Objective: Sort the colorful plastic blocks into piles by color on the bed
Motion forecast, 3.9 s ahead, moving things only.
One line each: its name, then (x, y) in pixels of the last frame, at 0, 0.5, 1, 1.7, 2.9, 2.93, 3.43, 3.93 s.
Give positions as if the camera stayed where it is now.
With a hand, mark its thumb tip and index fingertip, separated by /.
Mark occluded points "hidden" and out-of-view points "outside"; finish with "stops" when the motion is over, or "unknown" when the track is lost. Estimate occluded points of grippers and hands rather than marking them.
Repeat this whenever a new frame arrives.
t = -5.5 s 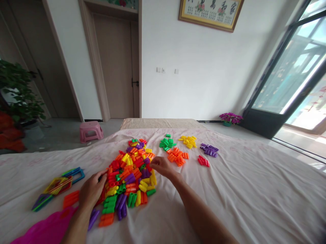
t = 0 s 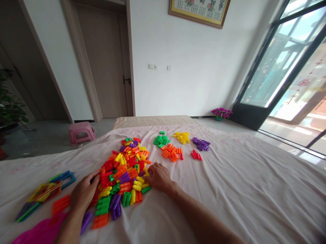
yellow plastic block: (146, 172) (148, 171) (148, 171) (149, 172) (142, 176) (141, 176) (161, 157) (185, 137)
left hand: (98, 174)/(99, 173) (98, 174)/(99, 173) (98, 174)/(99, 173) (98, 174)/(99, 173) (133, 176)/(134, 175) (133, 176)/(134, 175) (129, 174)/(129, 169) (99, 173)/(101, 172)
right hand: (145, 177)/(149, 173) (152, 174)/(150, 172) (152, 172)/(151, 172) (153, 173)/(151, 173) (140, 180)/(141, 176) (140, 179)/(142, 176) (161, 158)/(161, 158) (182, 138)/(183, 136)

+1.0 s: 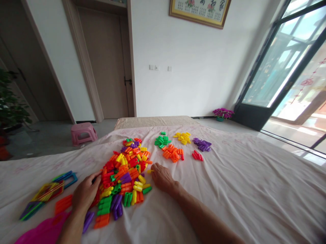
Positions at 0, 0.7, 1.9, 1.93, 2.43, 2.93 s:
yellow plastic block: (149, 171) (150, 173) (143, 176) (143, 176) (162, 158) (186, 137)
left hand: (100, 174)/(101, 173) (100, 174)/(101, 173) (134, 176)/(136, 176) (134, 176)/(135, 176) (130, 174)/(130, 169) (101, 174)/(102, 173)
right hand: (153, 172)/(152, 173) (154, 174)/(152, 173) (141, 180)/(142, 177) (142, 179)/(143, 176) (162, 158)/(162, 158) (183, 138)/(184, 136)

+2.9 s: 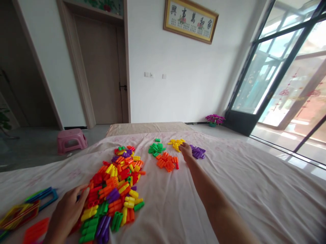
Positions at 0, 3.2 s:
left hand: (86, 188)/(88, 187) (82, 194)/(84, 189)
right hand: (178, 146)/(178, 143) (162, 162)/(161, 157)

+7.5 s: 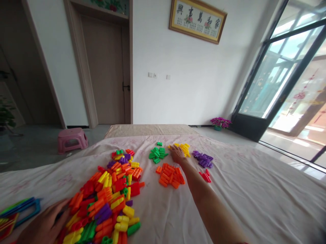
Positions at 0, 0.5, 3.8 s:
orange plastic block: hidden (136, 175) (146, 188)
right hand: (173, 154)/(168, 149) (162, 164)/(157, 161) (146, 189)/(147, 191)

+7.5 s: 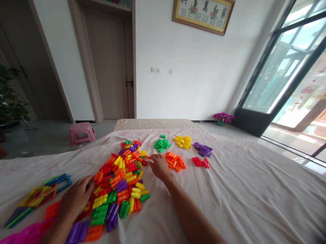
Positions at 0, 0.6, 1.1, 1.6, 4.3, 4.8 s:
orange plastic block: (146, 158) (151, 156) (174, 152) hidden hidden hidden
orange plastic block: hidden hidden hidden hidden (145, 168) (160, 156)
right hand: (149, 162)/(148, 159) (152, 155)/(153, 159) (175, 151)/(173, 151) (176, 155)/(174, 154) (145, 169)/(144, 167) (161, 159)/(158, 152)

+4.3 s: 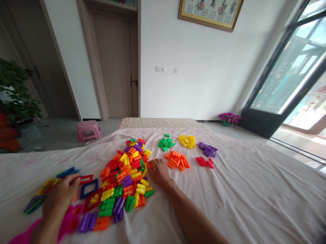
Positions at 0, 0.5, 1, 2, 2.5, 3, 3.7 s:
orange plastic block: (150, 165) (164, 155) hidden hidden hidden hidden hidden
orange plastic block: hidden hidden hidden (149, 158) (175, 153) hidden hidden
left hand: (78, 177)/(79, 176) (90, 176)/(92, 175) stops
right hand: (149, 167)/(149, 165) (165, 157)/(162, 151) (183, 155)/(182, 149) (150, 161)/(149, 160) (176, 153)/(174, 152) (174, 152)/(171, 149) (148, 156)/(148, 151)

